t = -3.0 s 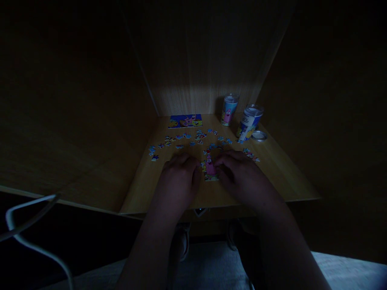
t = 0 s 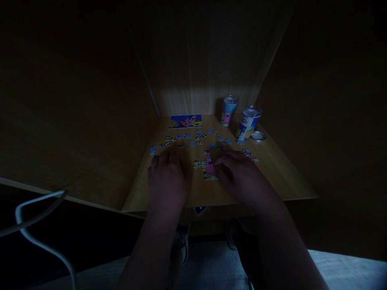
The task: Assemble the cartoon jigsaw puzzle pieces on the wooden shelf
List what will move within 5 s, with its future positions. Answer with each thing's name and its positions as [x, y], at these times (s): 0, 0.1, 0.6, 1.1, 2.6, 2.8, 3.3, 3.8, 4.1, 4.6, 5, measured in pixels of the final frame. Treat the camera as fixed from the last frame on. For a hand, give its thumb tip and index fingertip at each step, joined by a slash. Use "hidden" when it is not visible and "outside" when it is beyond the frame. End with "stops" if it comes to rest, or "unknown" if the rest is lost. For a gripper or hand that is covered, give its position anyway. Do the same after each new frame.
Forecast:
small cartoon jigsaw piece: hidden hidden hidden hidden hidden hidden [190, 161] [191, 161] [188, 161] [198, 159] [210, 165]
left hand: [183, 162]/[181, 161] [181, 162]/[180, 161] [180, 162]/[177, 161] [181, 162]/[179, 165] [181, 163]/[178, 165] [184, 163]/[182, 164] [188, 161]/[189, 159] [187, 161]/[192, 157] [186, 162]/[190, 158] [195, 164]/[194, 162] [208, 172]/[205, 172]

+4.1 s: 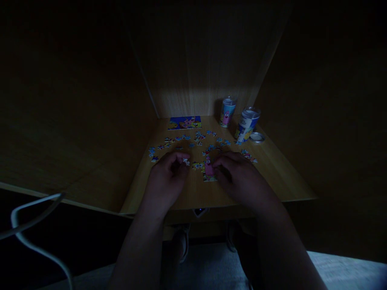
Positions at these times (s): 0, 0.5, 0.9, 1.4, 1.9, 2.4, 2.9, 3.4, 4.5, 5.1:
small cartoon jigsaw piece: [187, 162] [197, 160] [209, 167] [225, 157] [215, 166] [217, 163] hidden hidden hidden hidden
left hand: [185, 163]/[189, 159] [194, 165]/[193, 163] [207, 174]/[204, 173] [215, 180]/[216, 178] [214, 180]/[216, 180] [212, 178]/[216, 179] [209, 176]/[212, 177] [208, 176]/[213, 175] [197, 165]/[199, 170] [185, 157]/[187, 164]
right hand: [216, 169]/[212, 172] [213, 172]/[211, 171] [213, 171]/[209, 170] [228, 157]/[227, 161] [219, 163]/[220, 169] [221, 160]/[221, 167] [225, 162]/[223, 161] [219, 166]/[215, 165] [220, 163]/[220, 163] [219, 165]/[219, 166]

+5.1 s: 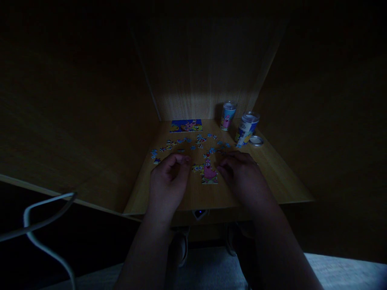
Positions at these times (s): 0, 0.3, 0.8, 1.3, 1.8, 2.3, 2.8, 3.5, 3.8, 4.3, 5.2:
left hand: [187, 159]/[189, 166] [189, 160]/[191, 168] [192, 161]/[193, 168] [196, 165]/[198, 171] [211, 175]/[211, 181] stops
right hand: [220, 167]/[220, 168] [222, 164]/[228, 165] [222, 163]/[224, 165] [219, 166]/[222, 166] [219, 166]/[223, 167] [220, 167]/[223, 170] [220, 168]/[223, 170] [221, 169]/[223, 171] [220, 167]/[218, 169] [218, 167]/[218, 170] [219, 168]/[220, 172]

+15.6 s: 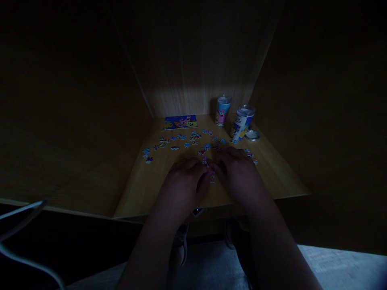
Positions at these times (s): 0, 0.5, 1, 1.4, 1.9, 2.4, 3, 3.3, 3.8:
small cartoon jigsaw piece: hidden hidden hidden [220, 161] [218, 159] [210, 163] hidden hidden hidden
right hand: [213, 163]/[218, 167] [215, 161]/[223, 164] [213, 163]/[219, 168] [222, 157]/[219, 156] [220, 159]/[217, 157] [215, 164]/[209, 166] [215, 167]/[211, 171] [214, 166]/[210, 168] [216, 163]/[213, 167]

